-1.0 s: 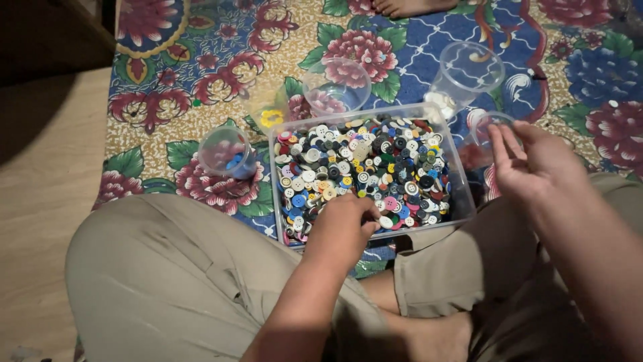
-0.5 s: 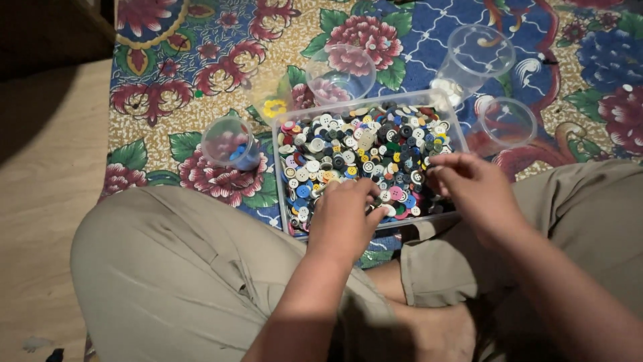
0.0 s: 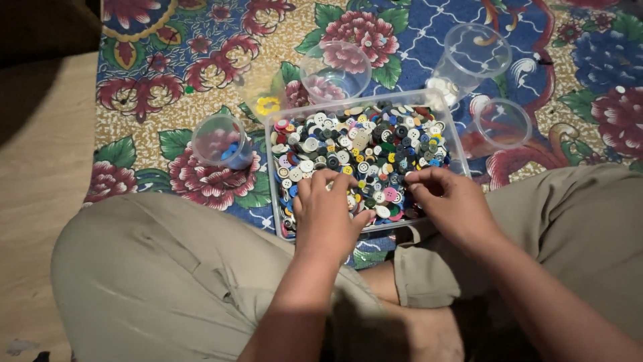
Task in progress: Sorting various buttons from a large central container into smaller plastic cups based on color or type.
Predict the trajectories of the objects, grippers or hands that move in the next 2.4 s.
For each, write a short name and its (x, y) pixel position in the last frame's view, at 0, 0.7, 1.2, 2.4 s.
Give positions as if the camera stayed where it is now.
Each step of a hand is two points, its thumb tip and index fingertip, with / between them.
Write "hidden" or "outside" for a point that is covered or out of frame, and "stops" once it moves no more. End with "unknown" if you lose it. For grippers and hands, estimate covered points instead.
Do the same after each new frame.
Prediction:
pink button: (391, 194) (389, 193) (390, 177) hidden
left hand: (368, 216)/(352, 187) (360, 205)/(359, 191) (351, 188)/(355, 179) (371, 206)/(356, 177)
right hand: (413, 193)/(406, 183) (397, 202)/(404, 180) (390, 194)/(392, 185) (379, 197)/(389, 172)

